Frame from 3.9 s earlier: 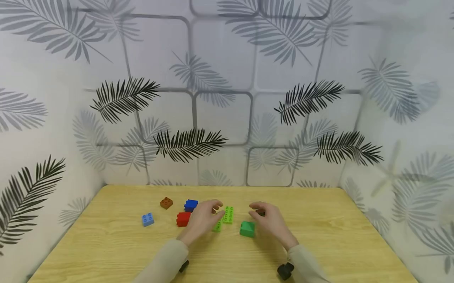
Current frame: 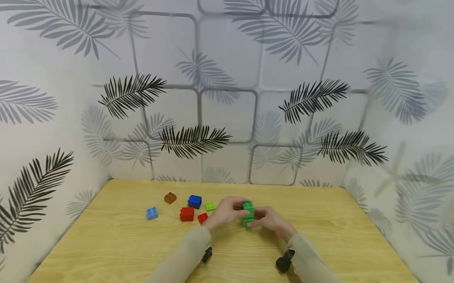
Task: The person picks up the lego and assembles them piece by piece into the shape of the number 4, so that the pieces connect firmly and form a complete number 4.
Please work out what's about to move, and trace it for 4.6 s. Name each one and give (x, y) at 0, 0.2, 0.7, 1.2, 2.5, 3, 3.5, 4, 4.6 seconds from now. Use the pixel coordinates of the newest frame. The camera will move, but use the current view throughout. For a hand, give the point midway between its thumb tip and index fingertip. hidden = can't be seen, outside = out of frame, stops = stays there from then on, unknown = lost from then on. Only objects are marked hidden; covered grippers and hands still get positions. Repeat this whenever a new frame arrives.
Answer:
left hand: (250, 201) (250, 203) (250, 205) (251, 206) (232, 197) (235, 202) (236, 205) (231, 199) (235, 200)
right hand: (245, 212) (245, 212) (244, 213) (249, 205) (246, 199) stops

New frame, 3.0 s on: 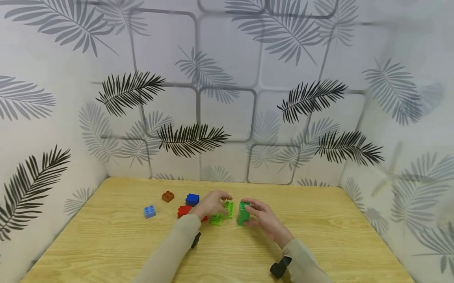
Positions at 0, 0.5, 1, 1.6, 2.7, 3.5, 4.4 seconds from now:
long lime green lego plate: (228, 209) (229, 209) (223, 203) (223, 201) (235, 201) (239, 204) (240, 204)
left hand: (232, 201) (233, 204) (229, 198) (233, 198) (242, 195) (244, 197) (247, 198)

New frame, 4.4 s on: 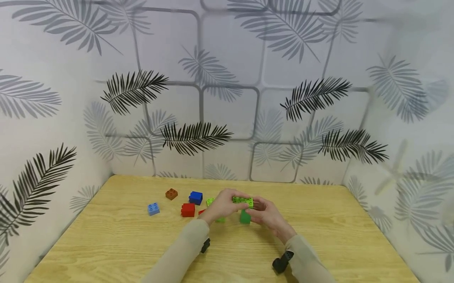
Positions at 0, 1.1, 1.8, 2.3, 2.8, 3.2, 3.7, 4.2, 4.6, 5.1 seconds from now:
long lime green lego plate: (221, 219) (221, 219) (221, 219) (222, 213) (220, 203) (221, 196) (225, 194) (228, 195) (229, 196) (232, 196)
left hand: (250, 196) (248, 195) (229, 201) (227, 208) (228, 199) (231, 192) (236, 191) (240, 191) stops

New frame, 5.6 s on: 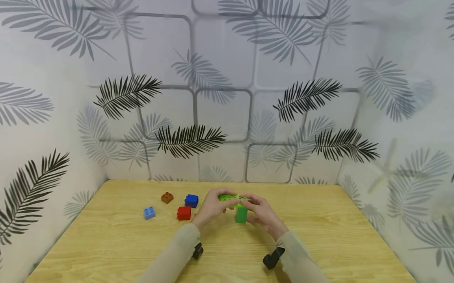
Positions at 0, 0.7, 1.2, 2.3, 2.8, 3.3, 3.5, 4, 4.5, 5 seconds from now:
small flat red lego plate: (200, 219) (200, 219) (200, 219) (200, 219) (200, 219) (202, 216) (202, 217) (204, 211) (213, 205) (221, 207)
left hand: (239, 193) (237, 192) (237, 192) (213, 198) (208, 207) (207, 212) (207, 212) (211, 206) (220, 199) (227, 197)

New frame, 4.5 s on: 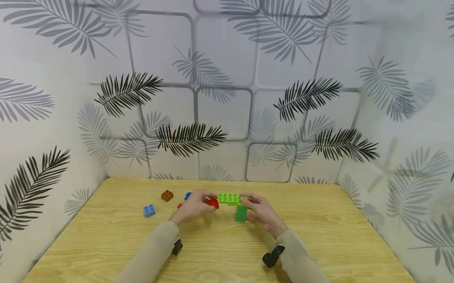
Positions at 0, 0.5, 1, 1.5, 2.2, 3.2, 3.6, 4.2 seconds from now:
small flat red lego plate: (213, 204) (221, 205) stops
left hand: (220, 198) (227, 195) (228, 194) (228, 191) (223, 189) (211, 196) (210, 200) (213, 194)

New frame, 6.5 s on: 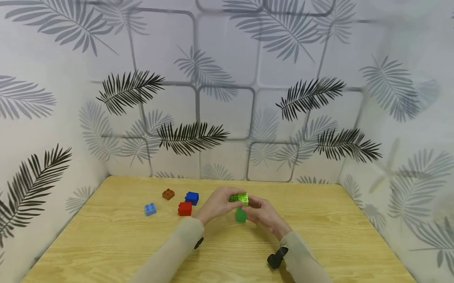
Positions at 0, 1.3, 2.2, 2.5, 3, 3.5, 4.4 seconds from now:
left hand: (245, 194) (246, 196) (240, 194) (232, 193) (223, 194) (211, 189) (202, 197)

